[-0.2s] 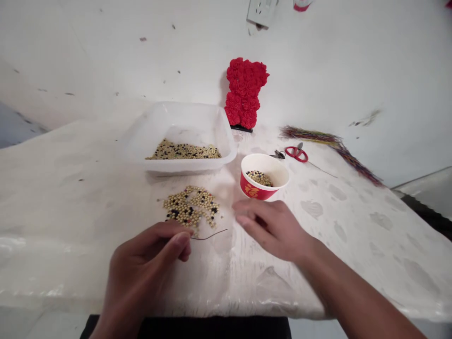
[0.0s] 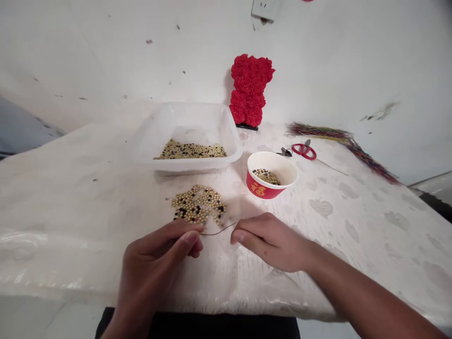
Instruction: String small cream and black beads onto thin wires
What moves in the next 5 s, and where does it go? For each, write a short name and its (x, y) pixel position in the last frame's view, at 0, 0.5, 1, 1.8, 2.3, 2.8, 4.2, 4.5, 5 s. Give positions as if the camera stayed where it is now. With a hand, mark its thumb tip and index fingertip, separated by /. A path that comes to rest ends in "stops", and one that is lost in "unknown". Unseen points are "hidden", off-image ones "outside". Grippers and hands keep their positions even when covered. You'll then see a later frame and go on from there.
thin dark wire: (219, 232) (225, 237) (241, 213) (243, 208) (244, 205) (243, 205) (243, 201) stops
pile of cream and black beads: (198, 205) (198, 205) (198, 205) (214, 203) (211, 205) (213, 206) (216, 209) (220, 207) (222, 207)
left hand: (197, 230)/(202, 230) (208, 235)/(215, 233) (174, 250)/(165, 207) (223, 209)/(223, 182) (203, 198)/(209, 178) (218, 196)/(213, 179) (224, 223)/(223, 189) (226, 212)/(231, 191) (232, 221)/(231, 203)
right hand: (235, 237)/(241, 250) (236, 229)/(243, 244) (250, 209)/(253, 228) (250, 203)/(252, 221) (252, 202)/(252, 219) (251, 203)/(251, 220) (252, 199)/(252, 215) stops

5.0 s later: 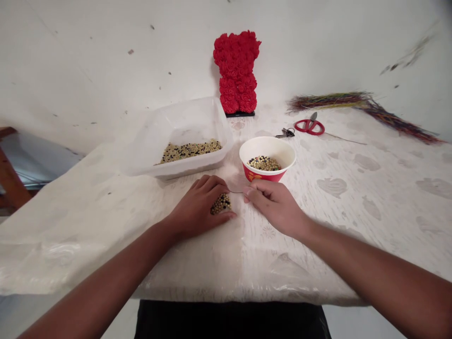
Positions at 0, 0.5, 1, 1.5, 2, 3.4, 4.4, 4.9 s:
pile of cream and black beads: (220, 202) (223, 200) (222, 202) (221, 202) (210, 202) (216, 201) stops
left hand: (233, 214)/(230, 197) (231, 202)/(229, 199) (228, 203)/(238, 195) (229, 200)/(230, 203) (216, 219)/(215, 183) (227, 212)/(226, 188) (224, 205)/(223, 189) (210, 191)/(217, 187)

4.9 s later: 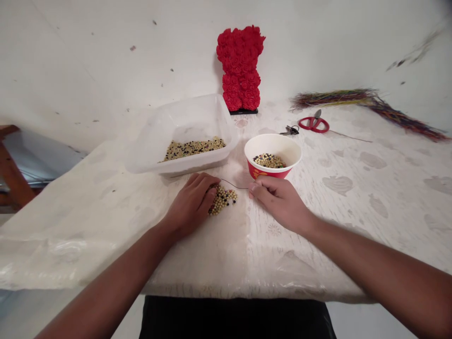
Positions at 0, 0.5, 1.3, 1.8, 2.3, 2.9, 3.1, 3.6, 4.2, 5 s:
thin dark wire: (237, 187) (237, 188) (242, 180) (243, 181) (238, 191) (213, 175) (204, 169) (210, 173) (217, 176) (223, 196)
left hand: (215, 188)/(221, 185) (210, 182)/(215, 176) (235, 200)/(235, 204) (227, 191)/(230, 193) (220, 197)/(225, 187) (206, 192)/(207, 198) (191, 185)/(193, 190) (195, 190)/(197, 195) (202, 192)/(203, 195) (218, 205)/(219, 208)
right hand: (250, 184)/(255, 201) (249, 185)/(256, 203) (255, 178)/(265, 197) (256, 179)/(265, 197) (248, 188)/(259, 204) (245, 193)/(255, 205) (238, 196)/(241, 200) (233, 205)/(237, 205) (230, 203)/(233, 203) (225, 202)/(225, 199)

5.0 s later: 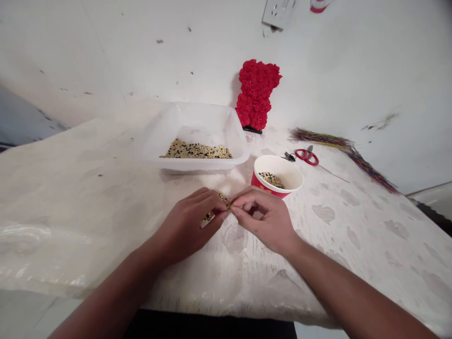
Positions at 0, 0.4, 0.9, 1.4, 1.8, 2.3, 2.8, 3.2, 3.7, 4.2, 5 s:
thin dark wire: (230, 204) hidden hidden hidden (236, 198) (238, 196) (227, 204) (225, 218) (227, 199) (229, 200) (230, 203)
left hand: (224, 213)/(225, 216) (229, 217)/(235, 209) (229, 215)/(237, 212) (222, 206)/(228, 204) (217, 202)/(223, 199) (217, 203)/(221, 207) (214, 208)/(211, 220) (219, 212)/(218, 223) (214, 196)/(218, 192) (218, 201)/(222, 197) (223, 204)/(222, 199)
right hand: (232, 211)/(233, 208) (231, 213)/(234, 212) (230, 219)/(232, 215) (247, 195)/(237, 212) (251, 190)/(239, 207) (250, 193)/(248, 204) (242, 208)/(240, 207) (227, 220)/(234, 227) (236, 208)/(229, 206) (238, 209)/(231, 207) (238, 209)/(231, 211)

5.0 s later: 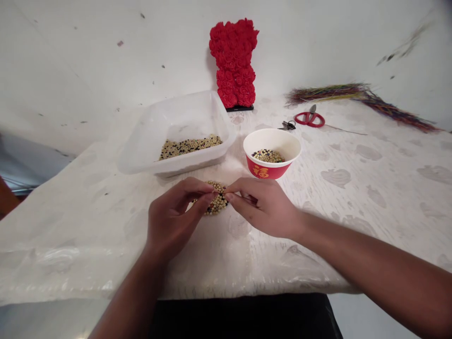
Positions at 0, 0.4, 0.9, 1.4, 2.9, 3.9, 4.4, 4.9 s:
thin dark wire: (220, 192) (221, 191) (222, 192) (221, 192) (227, 198) (226, 197) (218, 194) (200, 177)
left hand: (214, 195)/(211, 191) (213, 194)/(211, 189) (215, 194)/(214, 191) (212, 194)/(211, 190) (219, 200)/(220, 198) (220, 199)/(220, 204) (202, 188)/(204, 198) (176, 176)/(183, 186)

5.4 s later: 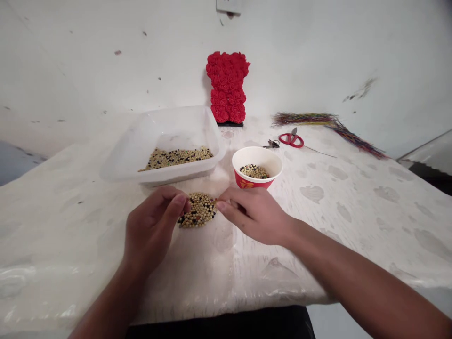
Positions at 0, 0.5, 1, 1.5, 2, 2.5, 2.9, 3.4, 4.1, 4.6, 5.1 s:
thin dark wire: (203, 200) (212, 200) (218, 195) (218, 192) (219, 190) (221, 190) (217, 199) stops
left hand: (182, 194)/(186, 206) (195, 204)/(196, 214) (194, 221)/(204, 214) (215, 228)/(221, 225) (219, 221)/(225, 218) (214, 214)/(218, 213) (202, 205)/(200, 199) stops
right hand: (219, 206)/(225, 212) (221, 203)/(233, 212) (229, 197)/(237, 206) (231, 193)/(237, 202) (233, 193)/(241, 202) (234, 192)/(243, 202) (230, 202)/(237, 212) (228, 202)/(234, 212) stops

